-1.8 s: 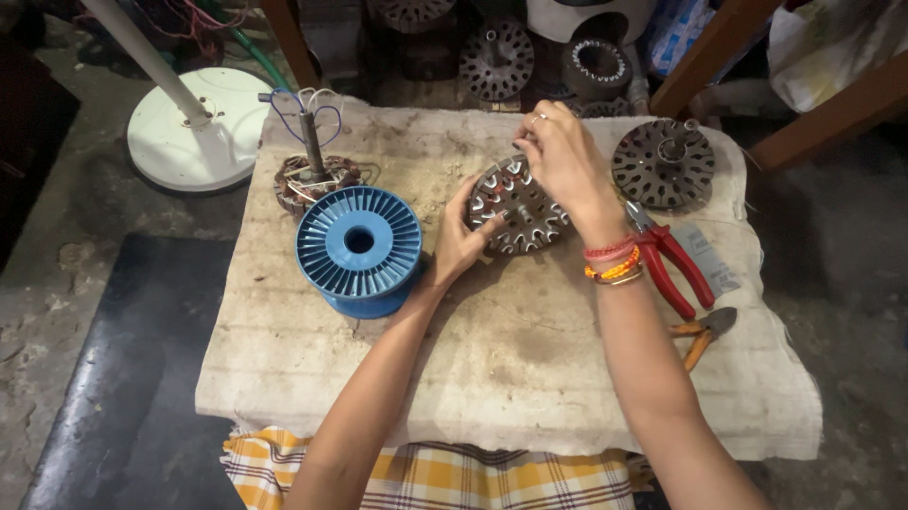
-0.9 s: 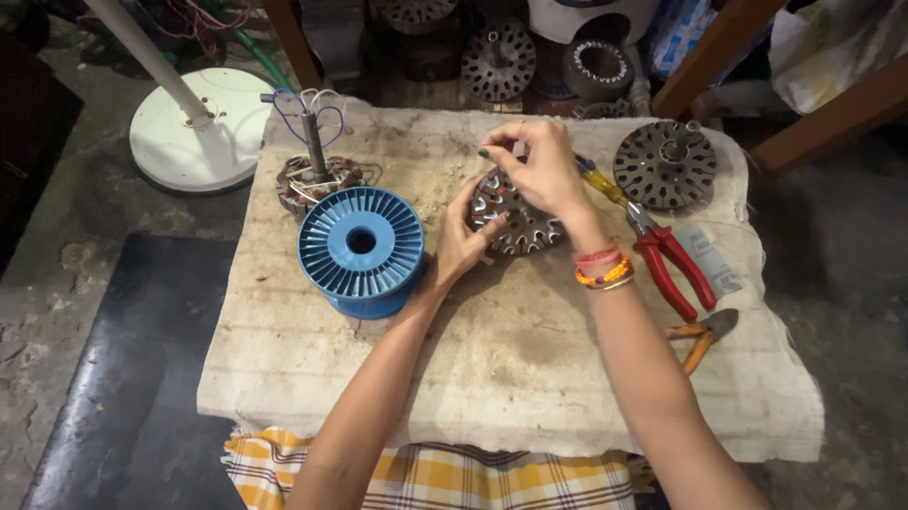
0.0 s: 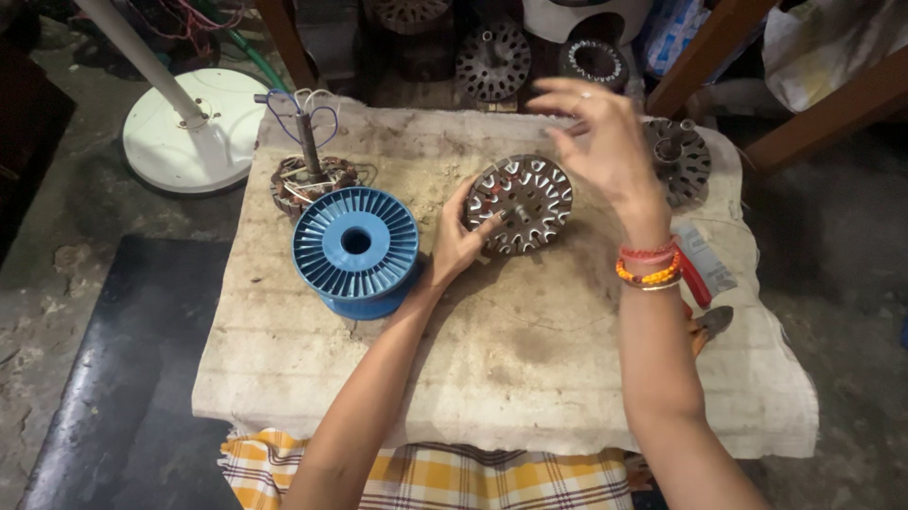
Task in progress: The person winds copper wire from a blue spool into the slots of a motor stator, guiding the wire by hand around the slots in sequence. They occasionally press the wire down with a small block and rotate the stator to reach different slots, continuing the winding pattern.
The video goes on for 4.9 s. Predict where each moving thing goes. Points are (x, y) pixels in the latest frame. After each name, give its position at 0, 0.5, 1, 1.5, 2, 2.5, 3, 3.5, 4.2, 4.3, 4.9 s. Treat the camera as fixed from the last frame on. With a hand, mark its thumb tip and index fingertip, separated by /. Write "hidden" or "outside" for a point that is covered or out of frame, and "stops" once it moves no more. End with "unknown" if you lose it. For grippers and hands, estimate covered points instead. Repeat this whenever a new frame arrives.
right hand: (547, 133)/(532, 107) (538, 151)/(537, 138) (492, 163)/(489, 161) (525, 199)/(517, 188) (607, 138)/(601, 130) (553, 153)/(521, 121) (550, 159)/(536, 149) (544, 148)/(537, 142) (490, 165)/(485, 164) (507, 163)/(502, 159) (527, 162)/(521, 155)

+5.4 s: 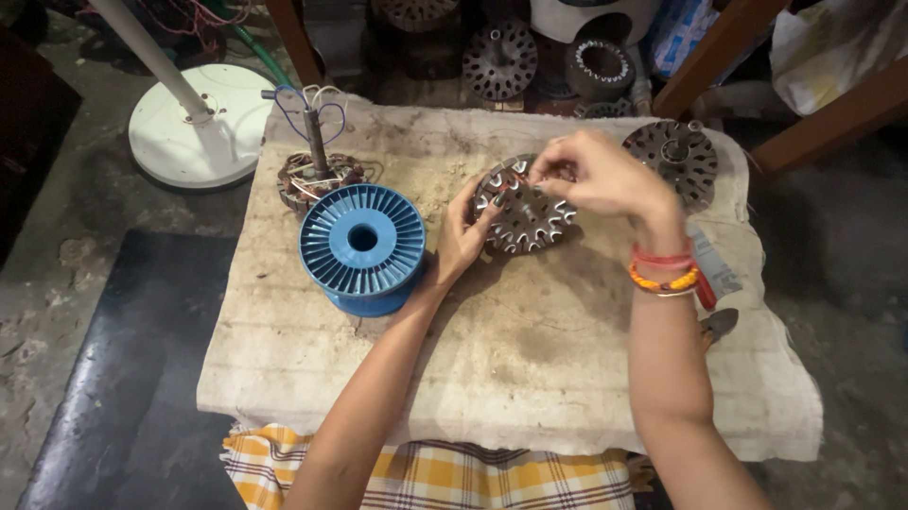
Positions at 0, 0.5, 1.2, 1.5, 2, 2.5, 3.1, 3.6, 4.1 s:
right hand: (546, 189)/(535, 182) (600, 124)/(593, 109) (545, 142)/(544, 133) (506, 143)/(503, 136) (544, 206)/(534, 196) (618, 127)/(606, 114) (553, 153)/(542, 141) (534, 148)/(535, 143) (535, 144)/(538, 134)

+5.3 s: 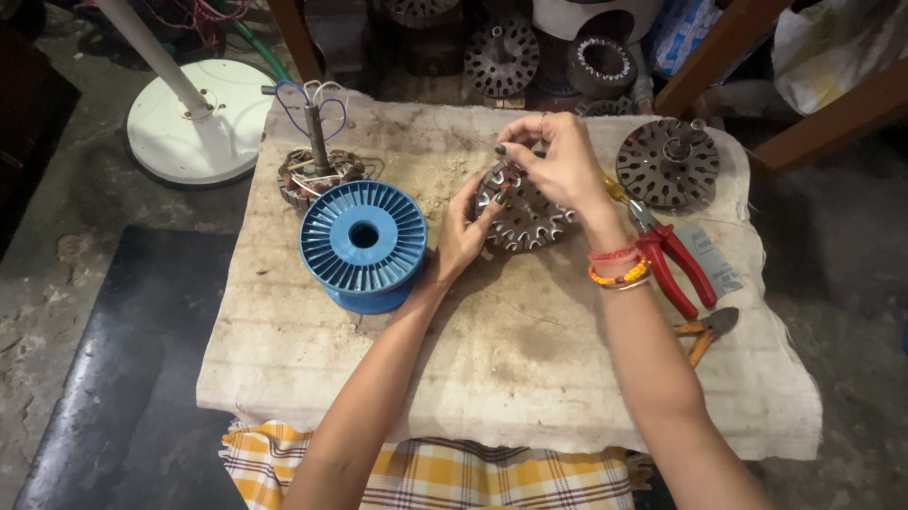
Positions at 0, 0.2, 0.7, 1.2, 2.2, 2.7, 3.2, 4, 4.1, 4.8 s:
right hand: (505, 146)/(498, 140) (525, 154)/(519, 153) (628, 105)/(626, 103) (550, 164)/(535, 147) (495, 145)/(493, 141) (505, 153)/(500, 150) (531, 160)/(525, 161) (532, 161)/(516, 139) (535, 177)/(531, 149) (542, 134)/(544, 129)

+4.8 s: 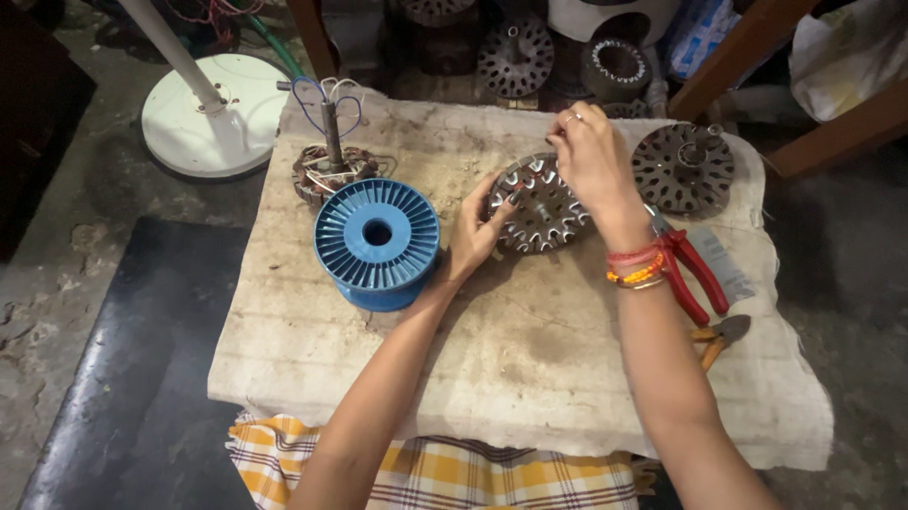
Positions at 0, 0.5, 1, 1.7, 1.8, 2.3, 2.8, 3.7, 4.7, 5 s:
blue spool of copper wire: (377, 242) (377, 242) (377, 242) (377, 242) (377, 242) (377, 242) (377, 242) (377, 242) (459, 233) (411, 154)
left hand: (512, 203)/(508, 172) (514, 203)/(506, 170) (512, 205)/(506, 173) (512, 203)/(504, 170) (511, 204)/(505, 172) (509, 205)/(499, 170) (508, 206)/(494, 165) (465, 254)/(471, 215) (398, 242)/(421, 162) (462, 207)/(342, 139)
right hand: (554, 136)/(557, 131) (526, 147)/(517, 144) (618, 144)/(609, 141) (570, 154)/(558, 141) (558, 147)/(554, 141) (507, 162)/(499, 159) (623, 163)/(615, 151) (508, 297)/(496, 290) (536, 200)/(521, 190) (518, 270)/(516, 236)

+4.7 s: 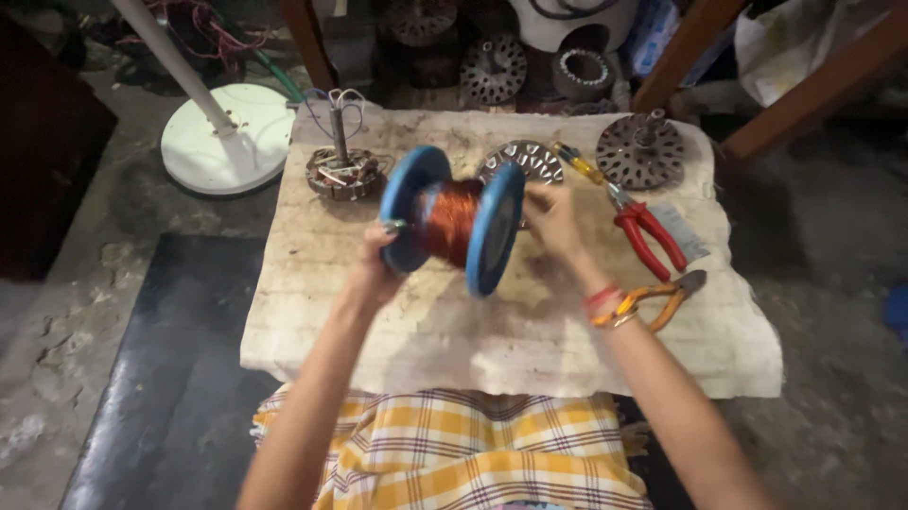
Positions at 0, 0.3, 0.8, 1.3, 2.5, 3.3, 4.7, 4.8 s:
blue spool of copper wire: (451, 220) (406, 152) (496, 264) (418, 151) (410, 190) (461, 244) (455, 260) (447, 269)
left hand: (399, 227)/(415, 161) (452, 196)/(347, 142) (453, 291)/(464, 170) (445, 197)/(343, 132) (342, 218)/(385, 184) (439, 284)/(418, 168) (433, 301)/(445, 185) (418, 303)/(427, 182)
right hand: (521, 194)/(507, 185) (508, 255)/(503, 224) (526, 175)/(533, 169) (497, 229)/(507, 209) (491, 239)/(494, 221) (504, 176)/(510, 170) (493, 219)/(506, 205) (487, 223)/(501, 210)

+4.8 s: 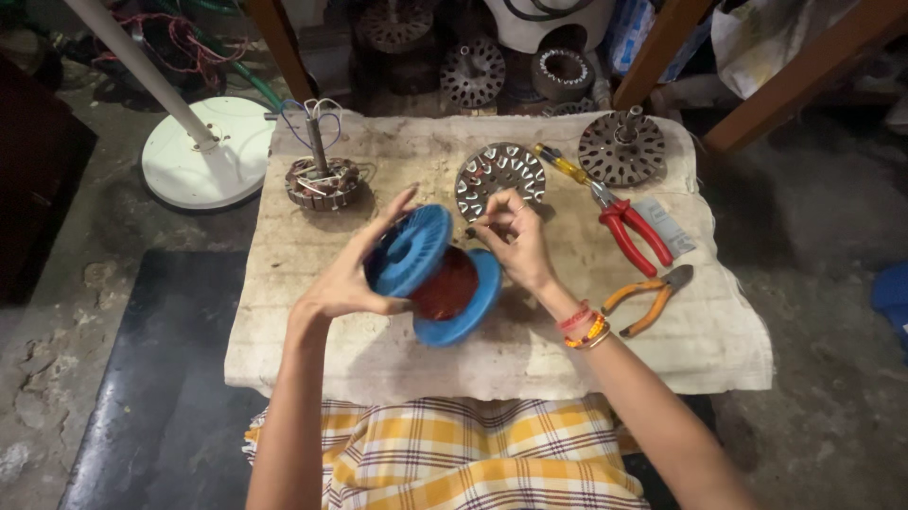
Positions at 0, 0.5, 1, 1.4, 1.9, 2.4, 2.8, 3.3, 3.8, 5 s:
blue spool of copper wire: (434, 275) (370, 201) (420, 229) (445, 264) (409, 220) (419, 217) (396, 216) stops
left hand: (406, 311)/(410, 188) (325, 231)/(342, 196) (457, 286)/(408, 186) (417, 294)/(389, 183) (352, 251)/(378, 220) (443, 244)/(344, 197) (449, 254)/(387, 168) (453, 220)/(447, 162) (499, 211)/(461, 170) (479, 217)/(458, 186)
right hand: (474, 226)/(488, 213) (459, 277)/(461, 266) (479, 256)/(480, 248) (489, 219)/(504, 205) (491, 246)/(492, 235) (483, 266)/(488, 249) (485, 276)/(486, 257) (503, 248)/(492, 240) (528, 159)/(521, 137) (504, 122)/(501, 118)

